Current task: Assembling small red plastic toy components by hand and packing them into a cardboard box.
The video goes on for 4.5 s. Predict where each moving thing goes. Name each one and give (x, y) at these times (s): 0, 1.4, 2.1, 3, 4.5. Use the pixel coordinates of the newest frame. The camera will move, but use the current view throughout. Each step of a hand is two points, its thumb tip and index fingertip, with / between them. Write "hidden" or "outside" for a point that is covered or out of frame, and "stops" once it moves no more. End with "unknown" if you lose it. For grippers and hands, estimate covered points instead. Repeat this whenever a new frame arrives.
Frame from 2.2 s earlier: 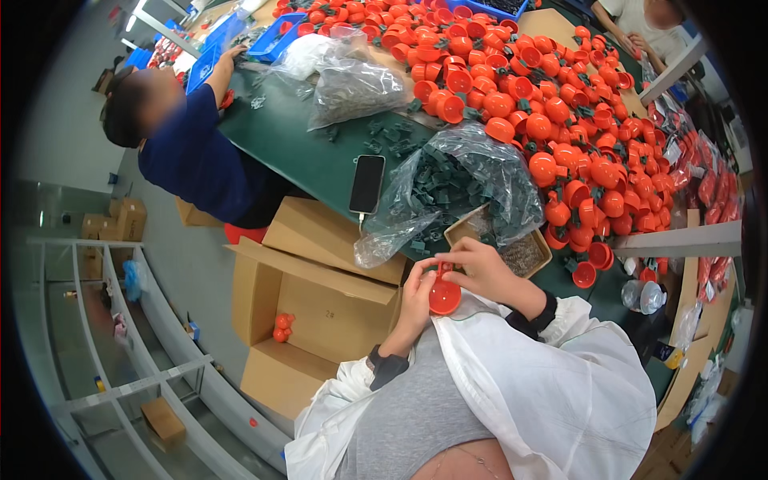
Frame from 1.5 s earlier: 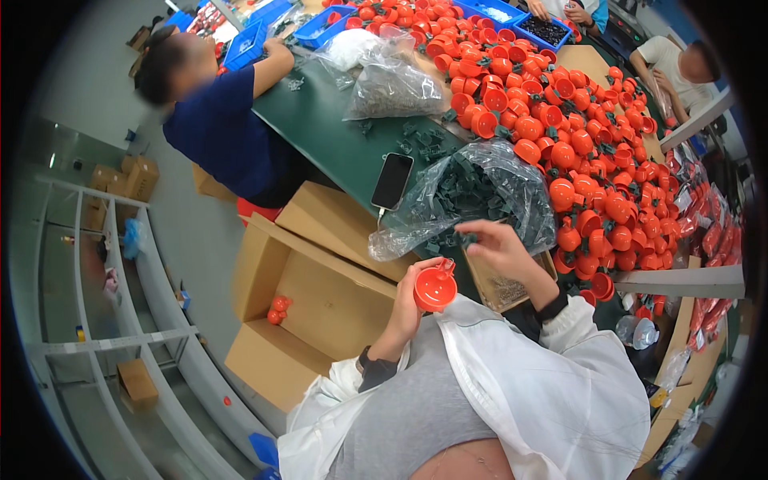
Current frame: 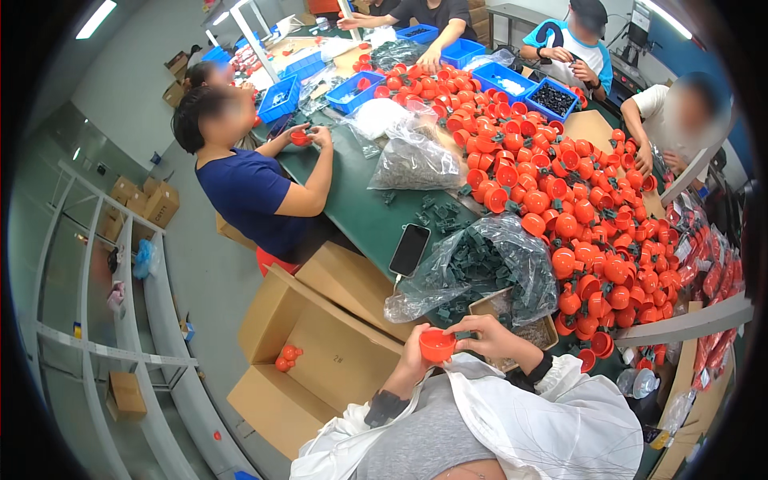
red plastic cup: (437, 346) (451, 270) hidden hidden hidden
red plastic cup: (290, 353) (290, 353) (294, 354) (433, 345) (457, 353)
left hand: (426, 324)/(446, 334) (355, 322)/(345, 311) (299, 355)/(284, 350) (422, 325)/(439, 329) (459, 340)/(456, 329)
right hand: (457, 350)/(446, 332) (471, 283)/(465, 269) (505, 324)/(505, 320) (498, 311)/(499, 308) (469, 338)/(470, 334)

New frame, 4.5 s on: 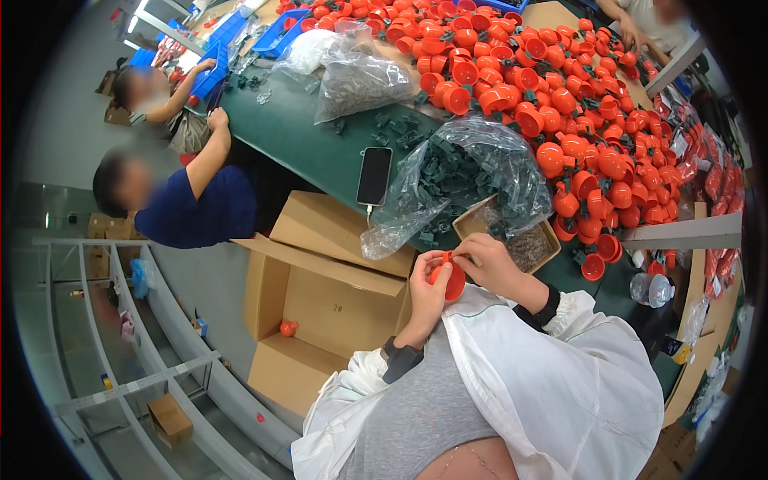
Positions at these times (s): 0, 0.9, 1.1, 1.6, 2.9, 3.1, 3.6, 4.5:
red plastic cup: (449, 281) (443, 291) (438, 291) (446, 301) (466, 284) (469, 286) (473, 278) (442, 290)
left hand: (448, 264)/(443, 253) (446, 266)/(445, 264) (442, 267)/(439, 265) (452, 272)/(452, 272) (456, 263)/(468, 254) (463, 260)/(476, 252) (467, 256)/(476, 249) (443, 260)/(455, 252)
right hand: (459, 261)/(459, 256) (485, 223)/(483, 221) (498, 234)/(496, 230) (493, 249)/(495, 244) (506, 241)/(504, 235) (510, 236)/(507, 229) (488, 259)/(488, 253) (464, 259)/(458, 251)

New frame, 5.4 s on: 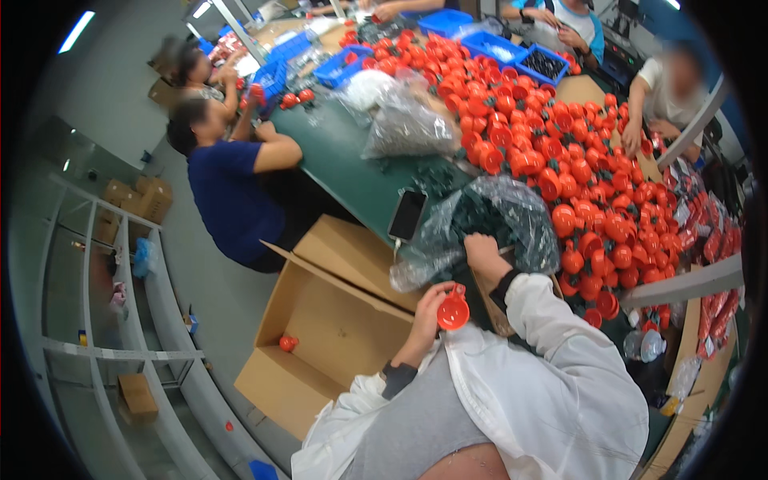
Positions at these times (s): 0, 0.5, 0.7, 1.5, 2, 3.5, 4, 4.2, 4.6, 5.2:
red plastic cup: (452, 312) (453, 301) (456, 301) (460, 306) (455, 310) (535, 217) hidden hidden hidden hidden
dark green plastic clip: hidden (489, 239) (495, 264) (478, 282) (470, 294) (554, 219) hidden hidden hidden hidden
left hand: (442, 294)/(454, 285) (445, 291)/(454, 279) (443, 285)/(458, 279) (442, 285)/(465, 289) (437, 293)/(456, 294) (325, 291)/(321, 285) (342, 324)/(347, 327) (347, 318)/(345, 320) (347, 292)/(345, 293) (341, 348)/(341, 348)
right hand: (469, 258)/(471, 248) (485, 249)/(481, 243) (495, 270)/(490, 259) (483, 291)/(474, 278) (475, 297)/(462, 289) (552, 233)/(550, 223) (533, 247)/(533, 247) (502, 276)/(507, 275) (500, 273)/(504, 258) (499, 285)/(500, 279)

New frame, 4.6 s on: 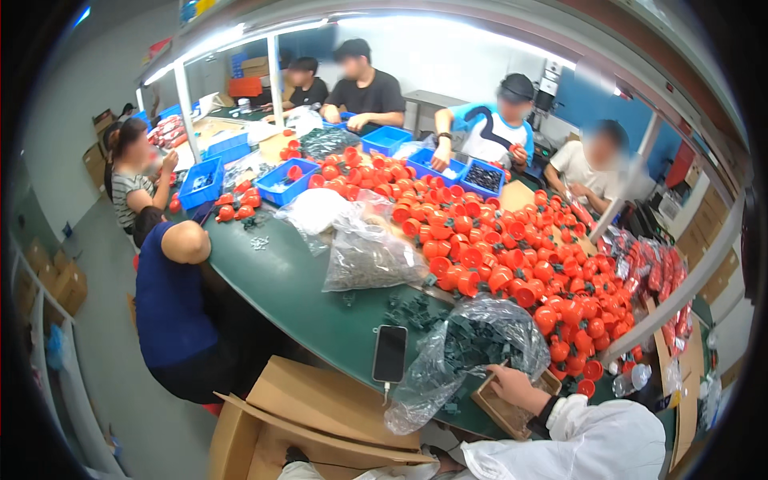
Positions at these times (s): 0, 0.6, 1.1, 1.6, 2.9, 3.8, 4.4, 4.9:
red plastic cup: outside outside outside outside (565, 388) (547, 410) (519, 421) (513, 428)
left hand: (303, 435)/(300, 435) outside (297, 470)/(296, 470) outside (472, 413)/(484, 405) (483, 414)/(474, 408) (460, 429)/(456, 432) (460, 425)/(457, 429)
right hand: (492, 385)/(492, 371) (494, 396)/(494, 391) (498, 398)/(499, 396) (491, 399)/(492, 396) (505, 396)/(500, 395) (489, 409)/(485, 402) (504, 384)/(504, 379) (483, 360)/(484, 357)

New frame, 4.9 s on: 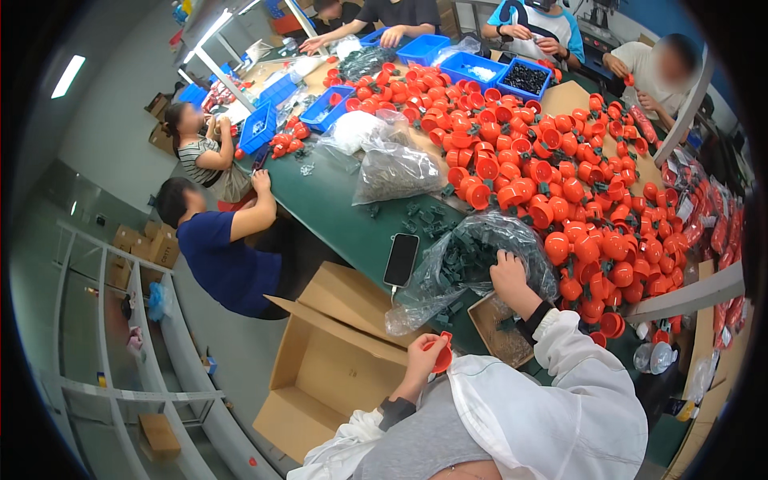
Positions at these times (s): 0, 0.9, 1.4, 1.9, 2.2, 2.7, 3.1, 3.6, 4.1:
red plastic cup: (439, 356) (444, 360) (448, 359) (457, 353) (458, 353) (446, 353) (439, 353) (446, 350) (447, 351)
dark green plastic clip: hidden hidden hidden hidden hidden hidden hidden (498, 272) (524, 243)
left hand: (444, 337)/(443, 341) (437, 344)/(444, 343) (437, 342)/(446, 341) (449, 336)/(453, 334) (451, 338)/(454, 334) (434, 337)/(444, 334) (424, 337)/(436, 334) (434, 336)/(446, 335) (440, 335)/(453, 334)
right hand: (496, 276)/(499, 273) (503, 324)/(503, 321) (483, 312)/(482, 308) (470, 335)/(469, 327) (468, 336)/(469, 326) (483, 283)/(481, 272) (468, 276)/(464, 269) (499, 276)/(498, 268) (528, 250)/(533, 232)

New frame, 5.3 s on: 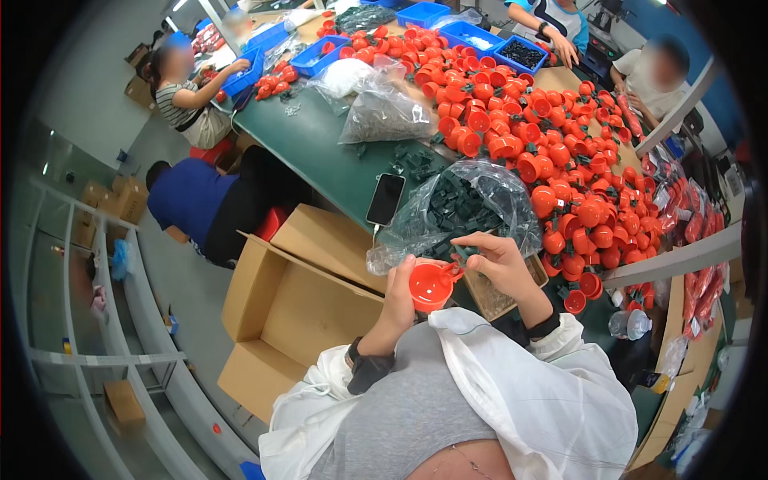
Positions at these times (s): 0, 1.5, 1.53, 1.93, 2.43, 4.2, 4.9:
red plastic cup: (430, 286) (427, 293) (426, 294) (421, 290) (434, 263) hidden hidden
dark green plastic clip: (460, 252) (444, 281) (445, 282) hidden hidden hidden hidden
left hand: (403, 255)/(440, 262) (412, 272)/(435, 276) (410, 272)/(435, 276) (442, 291)/(426, 273) (433, 279)/(420, 251) (394, 409)/(391, 412) (374, 363)/(368, 364)
right hand: (467, 260)/(457, 242) (451, 300)/(438, 280) (450, 299)/(437, 279) (446, 297)/(436, 282) (460, 267)/(452, 256) (516, 223)/(514, 214) (455, 236)/(448, 233)

